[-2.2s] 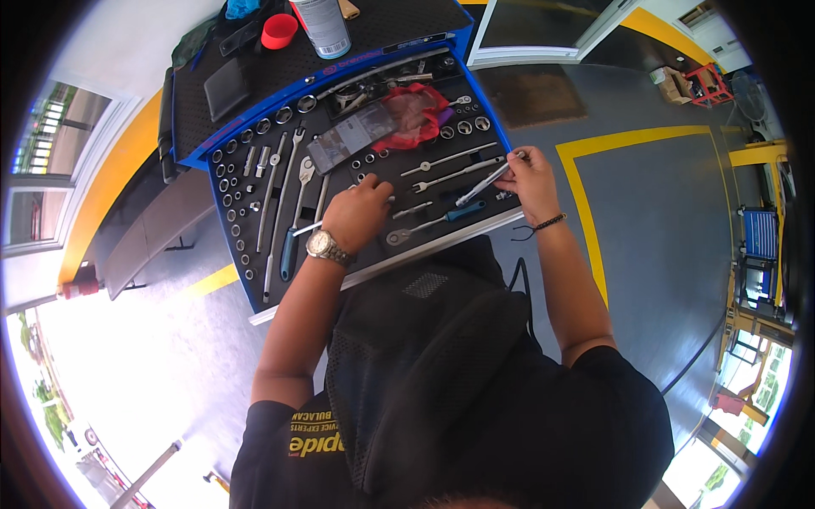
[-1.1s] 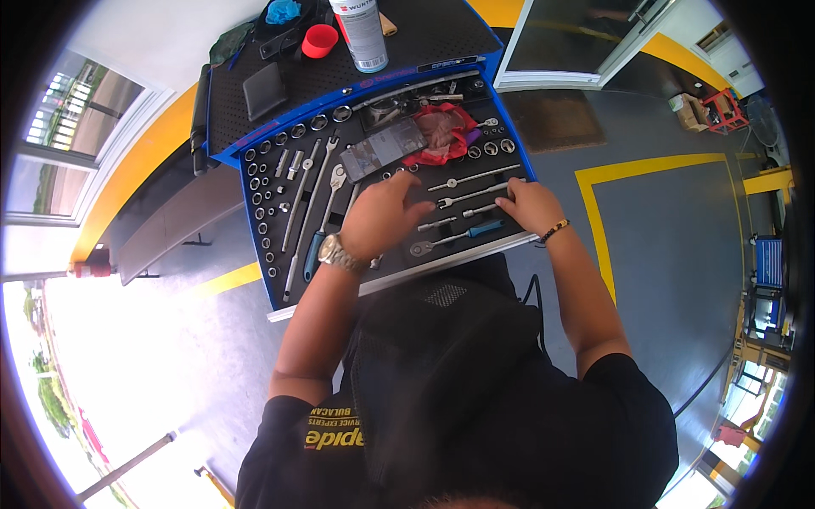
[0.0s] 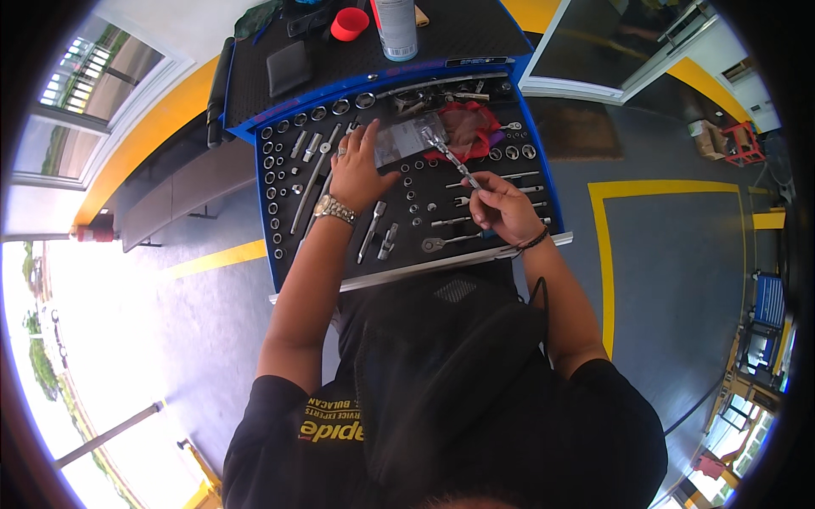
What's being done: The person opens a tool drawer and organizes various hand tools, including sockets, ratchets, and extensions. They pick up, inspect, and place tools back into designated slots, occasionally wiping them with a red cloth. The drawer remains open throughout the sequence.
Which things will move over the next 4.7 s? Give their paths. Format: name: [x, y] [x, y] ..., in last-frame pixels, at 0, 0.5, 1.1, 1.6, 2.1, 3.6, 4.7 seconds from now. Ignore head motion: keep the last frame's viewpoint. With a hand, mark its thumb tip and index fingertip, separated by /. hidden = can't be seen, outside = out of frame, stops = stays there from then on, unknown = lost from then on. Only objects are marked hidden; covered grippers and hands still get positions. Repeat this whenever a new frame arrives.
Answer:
chrome swivel-head socket tool: [458, 165] [487, 165] [483, 166] [473, 168] [507, 150] [534, 188] [493, 189]
black smartphone: [402, 139] [390, 150] [361, 157] [282, 160] [285, 172] stops
red cloth: [466, 131] [466, 131] [466, 131] [466, 131] [463, 129] [352, 185] [352, 185]
left hand: [390, 170]/[374, 119] [377, 188]/[369, 131] [369, 188]/[338, 159] [309, 170]/[270, 164] [442, 150]/[439, 139] [333, 230]/[331, 218] [439, 141]/[433, 139]
right hand: [481, 191]/[464, 185] [482, 190]/[473, 184] [476, 193]/[470, 190] [472, 196]/[464, 193] [508, 164]/[493, 157] [515, 197]/[521, 185] [480, 188]/[485, 182]

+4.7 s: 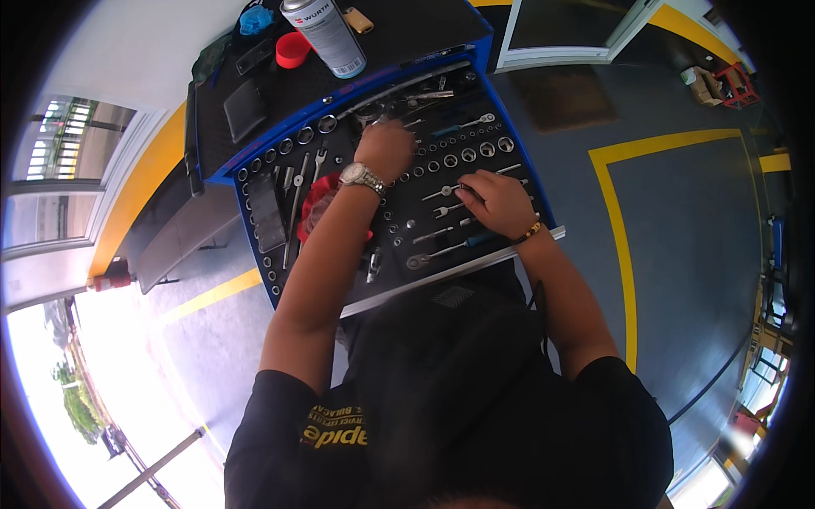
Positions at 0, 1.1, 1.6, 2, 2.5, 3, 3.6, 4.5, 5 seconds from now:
chrome swivel-head socket tool: [474, 192] [426, 201] [426, 196] [422, 202] [486, 165] [462, 93] hidden hidden hidden
short thin chrome extension: hidden [408, 206] [404, 198] [401, 203] [365, 202] [375, 196] [380, 198] [455, 111] [457, 111]
left hand: [412, 148]/[407, 146] [416, 209]/[413, 192] [405, 205]/[404, 194] [406, 204]/[401, 201] [357, 205]/[352, 209] [374, 199]/[369, 195] [377, 203]/[373, 196] [377, 203]/[371, 199] [362, 205]/[358, 195]
right hand: [459, 194]/[465, 185] [428, 208]/[424, 195] [427, 205]/[425, 196] [413, 210]/[426, 201] [469, 158]/[481, 165] [459, 111]/[449, 101] [455, 127]/[463, 109] [465, 118]/[461, 112] [463, 131]/[457, 121]

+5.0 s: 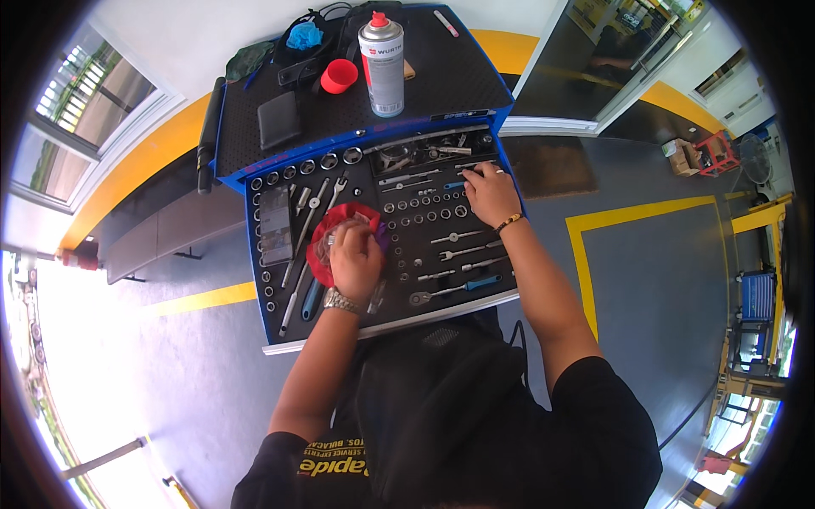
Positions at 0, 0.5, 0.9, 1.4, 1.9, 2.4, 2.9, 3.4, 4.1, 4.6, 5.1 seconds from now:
red cloth: [341, 242] [344, 230] [375, 216] [404, 239] [385, 205] [388, 220] [385, 221] [453, 183] [468, 205] [388, 223] [370, 256]
left hand: [370, 239]/[368, 228] [336, 233]/[334, 226] [376, 234]/[371, 216] [405, 258]/[396, 249] [386, 220]/[380, 201] [392, 233]/[393, 221] [393, 241]/[394, 211] [453, 200]/[458, 183] [463, 221]/[482, 202] [381, 241]/[398, 221] [361, 266]/[365, 254]
right hand: [468, 186]/[463, 176] [493, 181]/[488, 171] [514, 208]/[510, 202] [503, 214]/[502, 210] [511, 209]/[509, 206] [520, 207]/[518, 204] [524, 206]/[519, 203] [525, 207]/[519, 205] [524, 209]/[520, 206] [526, 206]/[520, 202] [521, 204]/[517, 202]

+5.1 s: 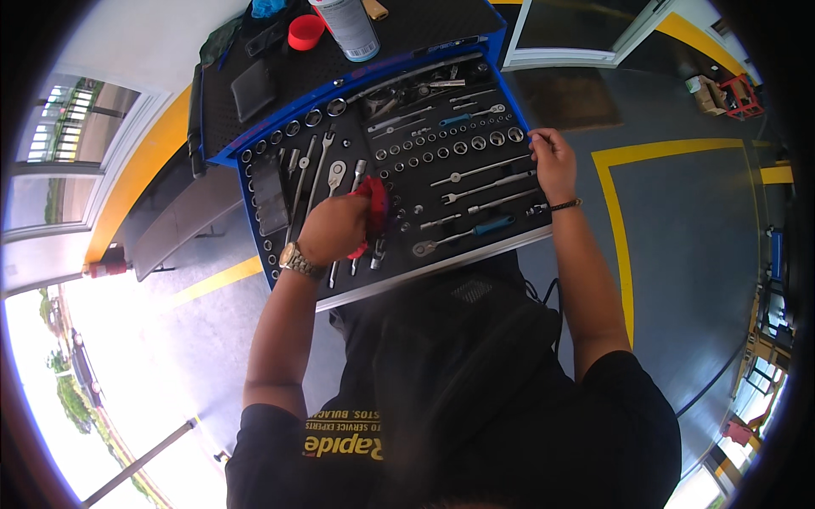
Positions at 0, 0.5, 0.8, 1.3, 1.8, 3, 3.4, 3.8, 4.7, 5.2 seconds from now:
red cloth: [371, 207] [389, 169] [348, 165] [328, 164] [322, 166] [323, 188] stops
chrome socket: hidden hidden hidden hidden hidden [358, 141] [365, 174] [419, 186] [430, 208] [367, 168]
large chrome socket: [516, 134] [516, 134] [516, 134] [516, 134] [516, 134] [516, 134] [514, 134] [468, 158] [438, 208] [518, 130]
left hand: [361, 220]/[365, 206] [402, 184]/[404, 161] [336, 176]/[340, 165] [331, 176]/[331, 163] [333, 178]/[332, 165] [356, 150]/[355, 144] [378, 184]/[365, 169] [421, 200]/[411, 177] [435, 222]/[425, 199] [377, 174]/[362, 165]
right hand: [532, 136]/[528, 134] [486, 157]/[501, 124] [477, 160]/[499, 118] [416, 186]/[430, 133] [408, 192]/[391, 160] [515, 147]/[516, 138] [521, 138]/[520, 133] [486, 151]/[478, 152] [446, 198]/[439, 199] [523, 127]/[525, 122]

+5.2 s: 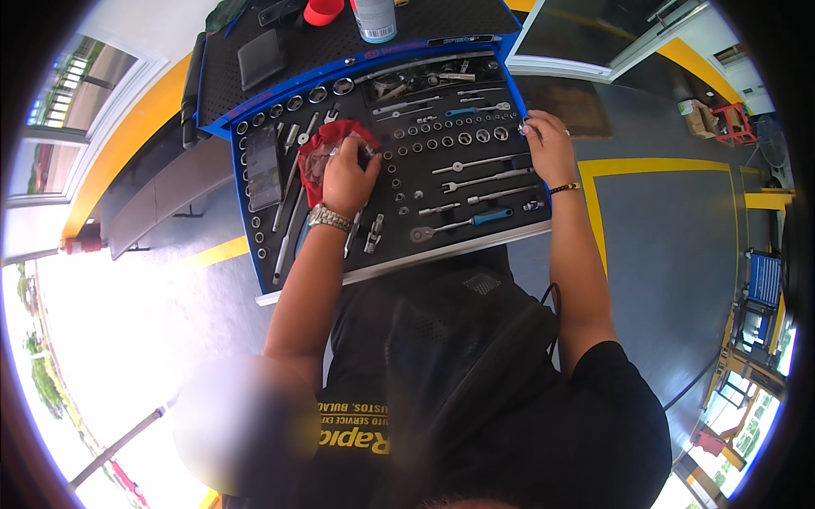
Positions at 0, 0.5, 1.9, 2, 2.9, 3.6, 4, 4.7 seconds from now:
chrome socket: [368, 150] [375, 146] [422, 184] [420, 183] [386, 148] hidden hidden hidden
small chrome socket: hidden hidden [432, 180] [430, 180] [437, 168] [429, 177] [420, 179] [393, 152]
left hand: [377, 157]/[363, 147] [381, 165]/[372, 144] [429, 195]/[419, 175] [426, 196]/[418, 175] [393, 159]/[382, 143] [387, 153]/[387, 132] [416, 190]/[415, 171] [391, 160]/[393, 151]
right hand: [526, 128]/[528, 123] [519, 141]/[519, 132] [437, 176]/[424, 168] [436, 178]/[423, 169] [442, 167]/[433, 159] [433, 176]/[425, 162] [428, 187]/[419, 158] [450, 160]/[440, 151]

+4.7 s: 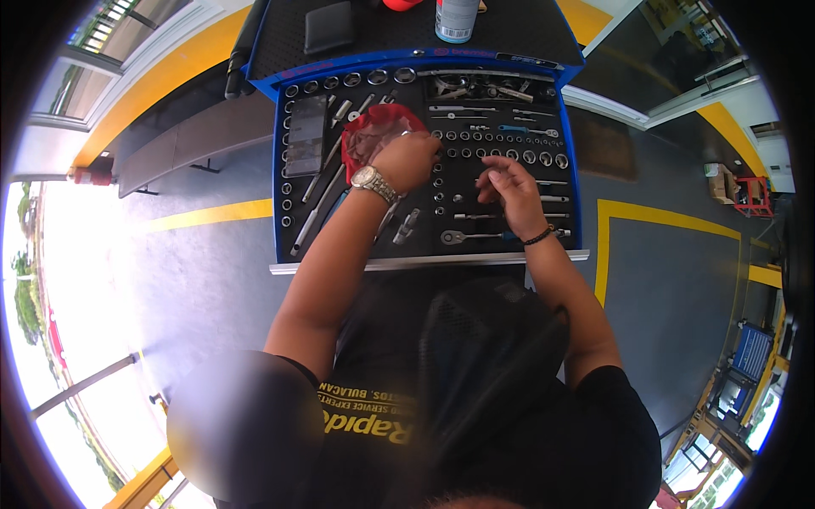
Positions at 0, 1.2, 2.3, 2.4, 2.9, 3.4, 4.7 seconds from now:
red cloth: [378, 140] [378, 140] [384, 149] [428, 124] [496, 191] [494, 193] [502, 181]
long metal spark plug socket: [516, 94] [516, 94] [516, 94] [516, 94] [516, 94] [516, 94] [476, 172]
left hand: [433, 159]/[436, 151] [465, 197]/[473, 161] [405, 150]/[401, 139] [435, 150]/[428, 135] [454, 101]/[459, 90] [482, 104]/[490, 92] [444, 148]/[444, 134]
right hand: [493, 172]/[484, 161] [541, 158]/[573, 146] [560, 151]/[573, 151] [560, 160]/[562, 150] [519, 178]/[509, 161] [508, 183]/[498, 165] [545, 149]/[508, 134]

